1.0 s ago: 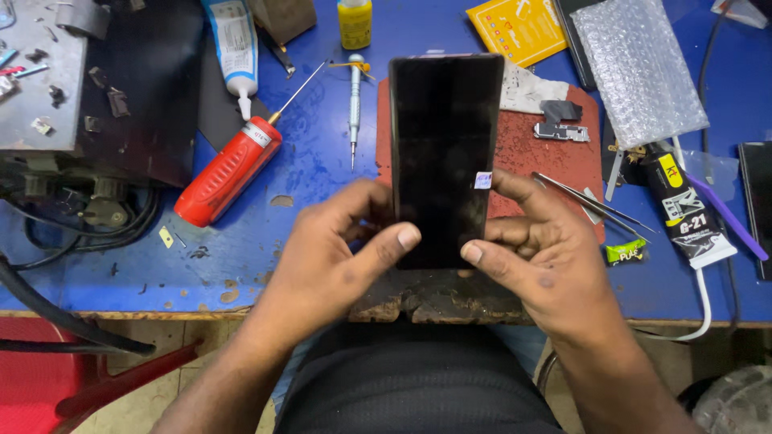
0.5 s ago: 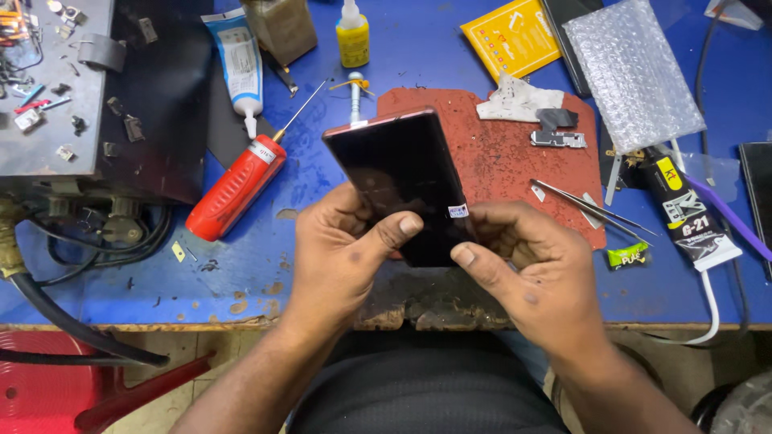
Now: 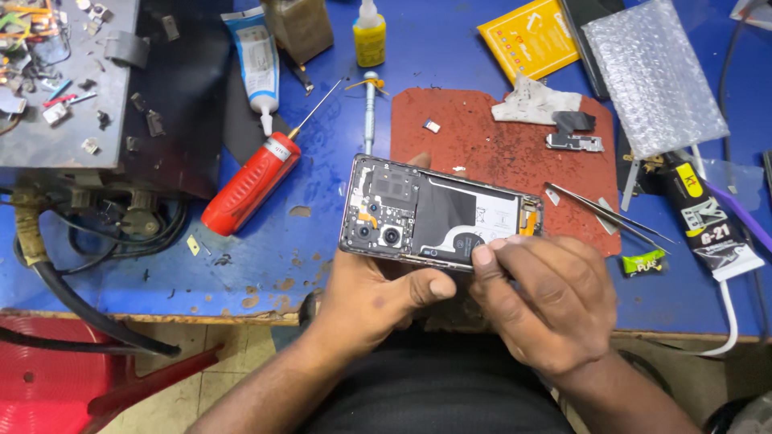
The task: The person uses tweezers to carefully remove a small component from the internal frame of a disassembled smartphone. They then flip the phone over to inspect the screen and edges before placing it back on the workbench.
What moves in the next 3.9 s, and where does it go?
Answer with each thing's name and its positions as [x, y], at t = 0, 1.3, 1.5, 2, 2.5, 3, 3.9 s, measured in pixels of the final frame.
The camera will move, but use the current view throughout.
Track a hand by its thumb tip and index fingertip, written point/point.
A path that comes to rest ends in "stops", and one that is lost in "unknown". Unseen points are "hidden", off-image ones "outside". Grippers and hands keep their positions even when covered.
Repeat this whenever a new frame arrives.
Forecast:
disassembled smartphone: [437, 217] [477, 226] [545, 143] [636, 70] [668, 59] [463, 214] [452, 223]
bubble wrap pouch: [655, 77] [655, 77] [655, 77] [615, 80] [642, 65] [436, 168] [447, 194]
left hand: [453, 273]/[419, 166] [318, 215]/[322, 174] [368, 219]/[373, 176] [403, 220]/[415, 189] [384, 225]/[392, 197] [366, 214]/[357, 173] [420, 266]/[426, 187]
right hand: [474, 263]/[478, 250] [510, 276]/[511, 225] [569, 214]/[585, 163] [615, 125]/[662, 83] [663, 99]/[683, 55] [503, 267]/[493, 216] [610, 236]/[621, 207]

